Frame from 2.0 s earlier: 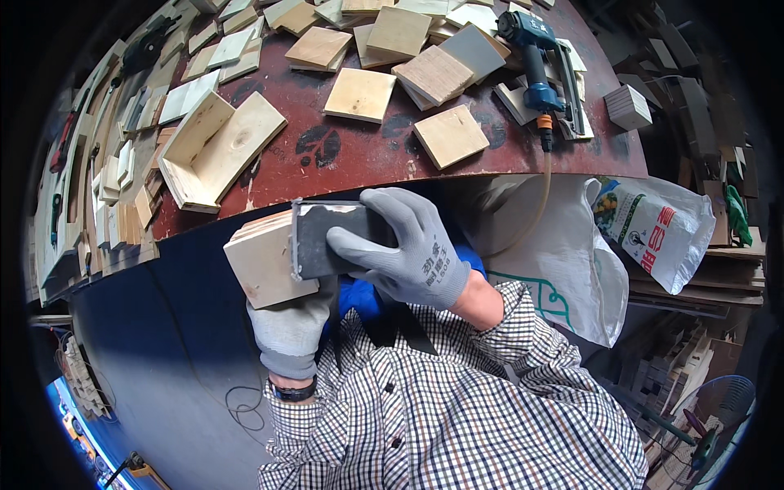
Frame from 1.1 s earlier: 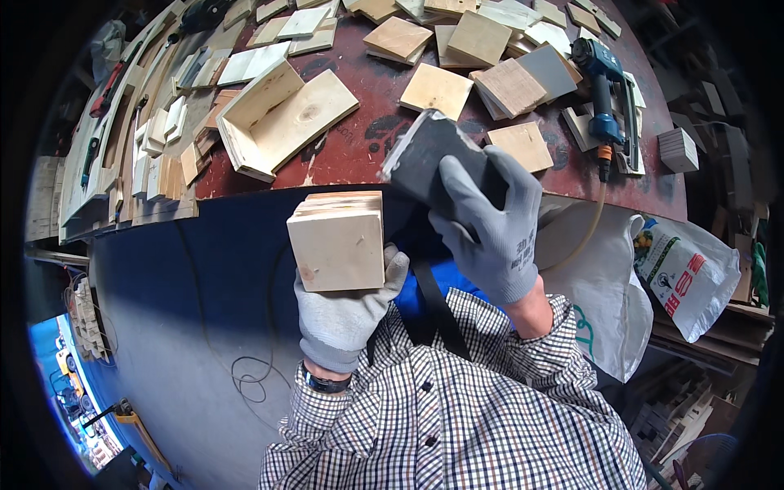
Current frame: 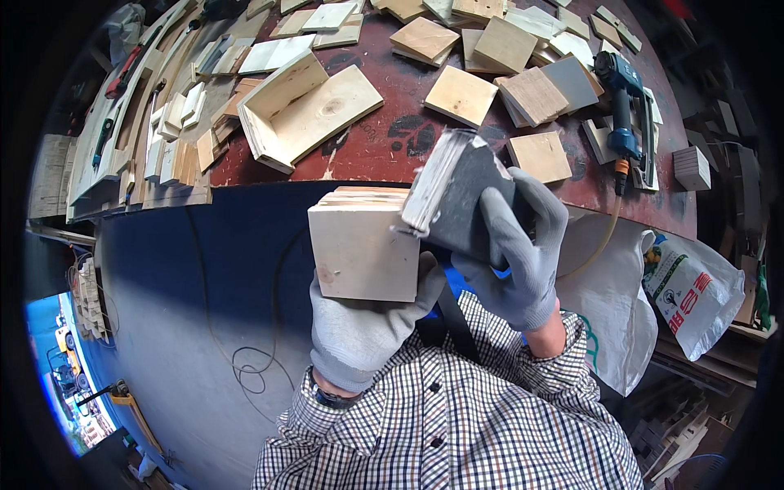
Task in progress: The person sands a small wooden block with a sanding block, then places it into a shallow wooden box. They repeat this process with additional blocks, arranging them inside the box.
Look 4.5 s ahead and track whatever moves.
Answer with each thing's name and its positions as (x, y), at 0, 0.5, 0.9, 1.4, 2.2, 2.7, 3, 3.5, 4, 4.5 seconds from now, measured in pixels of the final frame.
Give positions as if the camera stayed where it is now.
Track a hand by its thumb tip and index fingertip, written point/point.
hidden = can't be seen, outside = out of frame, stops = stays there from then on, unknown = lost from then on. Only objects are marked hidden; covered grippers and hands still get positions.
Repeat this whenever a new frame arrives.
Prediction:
dark sanding block: (459, 196) (416, 193) (433, 234) (395, 237) (604, 179) (573, 152) (577, 154) (584, 169) stops
layered plywood cube: (364, 245) (374, 244) (358, 232) (338, 227) (351, 260) (397, 275) (407, 274) (444, 263) (664, 337) (591, 316)
left hand: (329, 247)/(387, 224) (334, 241)/(379, 223) (362, 252)/(326, 215) (417, 278)/(324, 214) (362, 308)/(302, 247) (421, 319)/(350, 297) (430, 319)/(386, 309) (446, 326)/(432, 293) (541, 331)/(584, 320) (591, 313)/(596, 310)
right hand: (456, 258)/(476, 196) (425, 247)/(424, 193) (435, 300)/(453, 221) (412, 307)/(406, 233) (595, 202)/(622, 176) (567, 171)/(591, 150) (569, 174)/(593, 150) (414, 349)/(482, 229) (649, 343)/(685, 342) (585, 329)/(593, 308)

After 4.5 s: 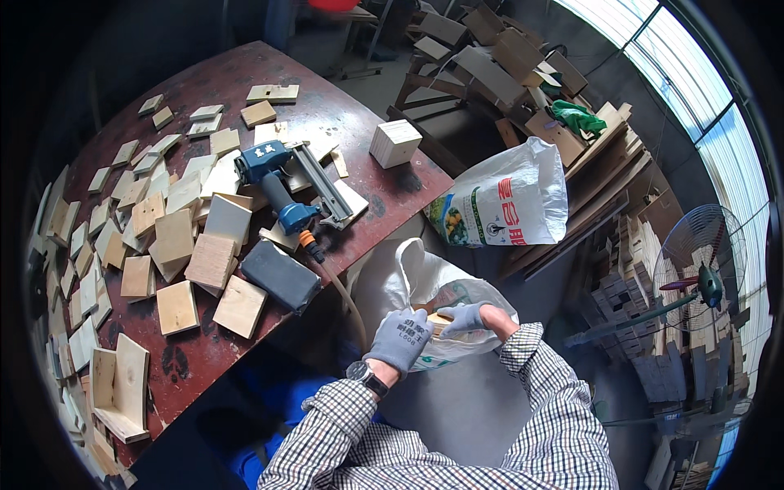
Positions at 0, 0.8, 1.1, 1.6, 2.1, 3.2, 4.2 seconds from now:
pale layered plywood cube: (396, 143) (395, 141) (393, 144) (266, 427) (260, 447) (255, 452) (252, 455)
left hand: (418, 335)/(420, 328) (401, 381)/(417, 353) (257, 430)/(235, 401) (315, 484)/(186, 409) (310, 469)/(205, 421) (308, 478)/(203, 425) (310, 471)/(208, 445)
right hand: (440, 338)/(436, 313) (380, 151)/(422, 124) (407, 140)/(413, 128) (254, 395)/(241, 393) (240, 417)/(234, 410) (306, 478)/(225, 381) (298, 469)/(224, 407)

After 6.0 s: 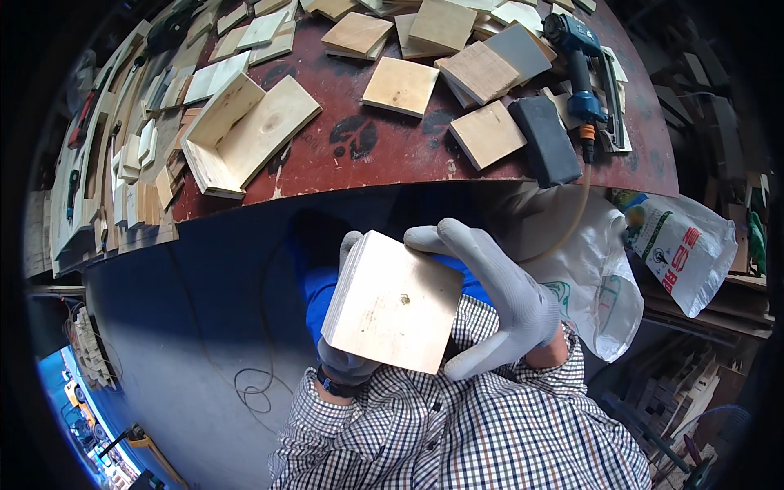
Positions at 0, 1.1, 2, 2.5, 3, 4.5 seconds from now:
pale layered plywood cube: (392, 301) (395, 302) (427, 262) (428, 267) (430, 267) (412, 271)
left hand: (348, 307)/(363, 254) (342, 302)/(370, 245) (399, 310)/(363, 258) (385, 316)/(359, 266) (381, 312)/(354, 263) (353, 311)/(354, 269)
right hand: (454, 382)/(445, 219) (456, 387)/(440, 239) (471, 258)/(439, 248) (468, 261)/(441, 249) (469, 266)/(444, 252) (465, 253)/(449, 256)

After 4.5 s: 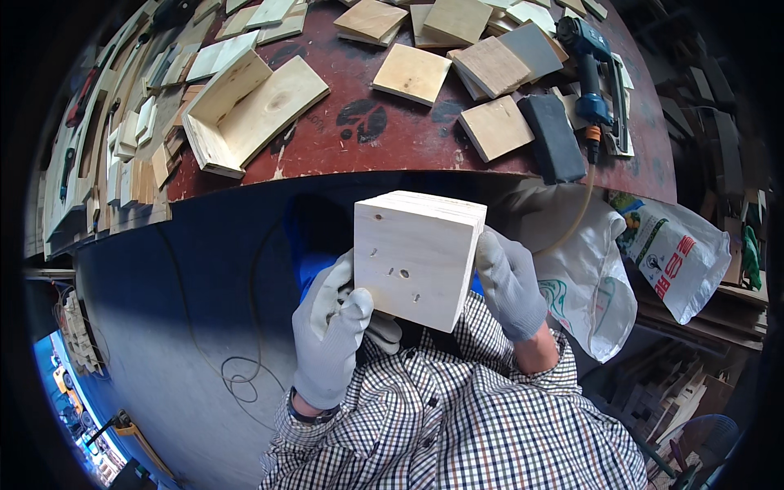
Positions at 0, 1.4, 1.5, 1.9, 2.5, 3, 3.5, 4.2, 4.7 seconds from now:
pale layered plywood cube: (416, 258) (396, 271) (391, 279) (394, 284) (392, 278) (390, 269) (398, 281) (409, 298) (380, 292)
left hand: (355, 297)/(355, 254) (360, 286)/(355, 242) (362, 294)/(358, 242) (366, 318)/(337, 225) (387, 343)/(332, 223) (397, 345)/(306, 217) (412, 342)/(303, 222) (422, 356)/(334, 241) (373, 383)/(311, 227)
right hand: (472, 242)/(453, 245) (427, 337)/(434, 245) (425, 337)/(429, 251) (441, 327)/(432, 256) (441, 328)/(429, 266) (445, 320)/(428, 256) (437, 303)/(432, 246) (436, 303)/(433, 244) (431, 385)/(437, 240)

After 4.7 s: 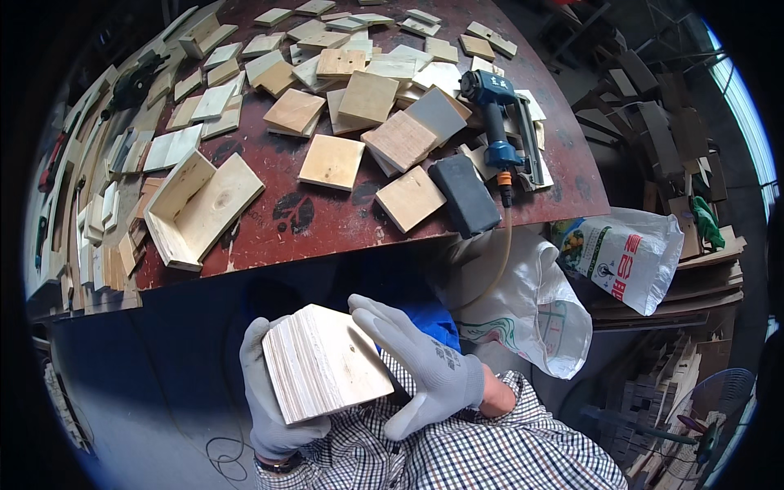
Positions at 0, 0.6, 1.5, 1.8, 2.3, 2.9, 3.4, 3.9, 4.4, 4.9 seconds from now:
pale layered plywood cube: (325, 363) (598, 168) (583, 167) stops
open wooden corner box: (200, 209) (200, 209) (225, 204) (231, 202) (219, 189) (211, 200) (224, 200) (226, 180) (238, 206) (247, 203)
yellowish plywood square: (331, 162) (331, 162) (331, 162) (331, 162) (343, 158) (271, 184) (338, 204) (354, 199) (266, 216) (253, 216)
left hand: (331, 436)/(262, 314) (249, 254)/(227, 206) (276, 244)/(257, 210) (289, 249)/(275, 211) (209, 261)/(152, 226) (206, 228)/(182, 182) (218, 251)/(186, 238) (201, 200)/(186, 170) (209, 198)/(205, 178) (207, 210)/(216, 178)
right hand: (385, 433)/(361, 314) (587, 169)/(618, 162) (442, 136)/(431, 109) (402, 169)/(401, 130) (367, 190)/(364, 125) (303, 216)/(268, 161) (360, 248)/(351, 183) (369, 252)/(376, 178) (298, 247)/(269, 196) (282, 239)/(272, 212)

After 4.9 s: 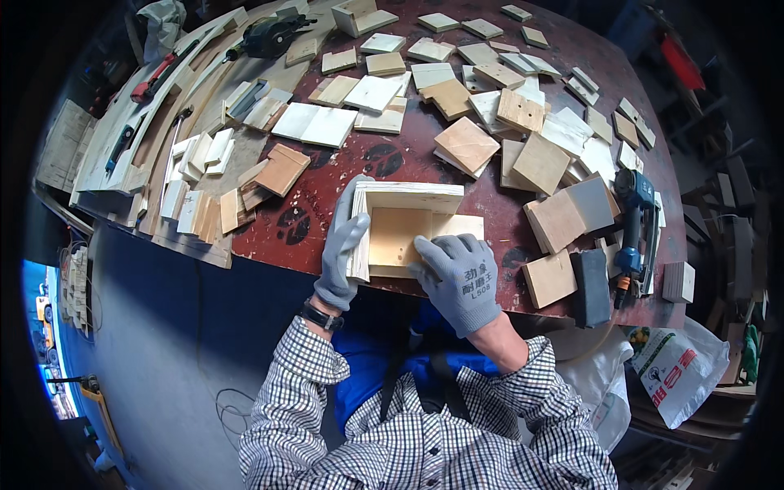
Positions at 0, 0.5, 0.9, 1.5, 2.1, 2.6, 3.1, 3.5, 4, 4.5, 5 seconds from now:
open wooden corner box: (404, 227) (374, 220) (393, 213) (406, 207) (401, 211) (395, 208) stops
yellowish plywood square: (399, 236) (371, 230) (388, 218) (388, 218) (388, 218) hidden hidden hidden hidden hidden hidden
tan plywood square: (540, 163) (540, 163) (540, 163) (540, 163) (514, 194) (392, 217) (386, 215) (389, 214) (389, 214) stops
left hand: (357, 216)/(365, 180) (314, 226)/(312, 192) (322, 210)/(321, 182) (306, 270)/(305, 198) (391, 255)/(342, 204) (394, 255)/(351, 201) (388, 254)/(337, 212) (387, 252)/(342, 207) (381, 254)/(346, 207) (390, 250)/(346, 205) (384, 249)/(337, 210)
right hand: (419, 268)/(421, 241) (393, 258)/(398, 233) (584, 274)/(592, 252) (544, 233)/(580, 194) (514, 243)/(533, 170) (417, 256)/(432, 204) (415, 253)/(421, 212) (419, 249)/(415, 209) (414, 237)/(423, 224) (412, 248)/(422, 215) (414, 242)/(420, 217)

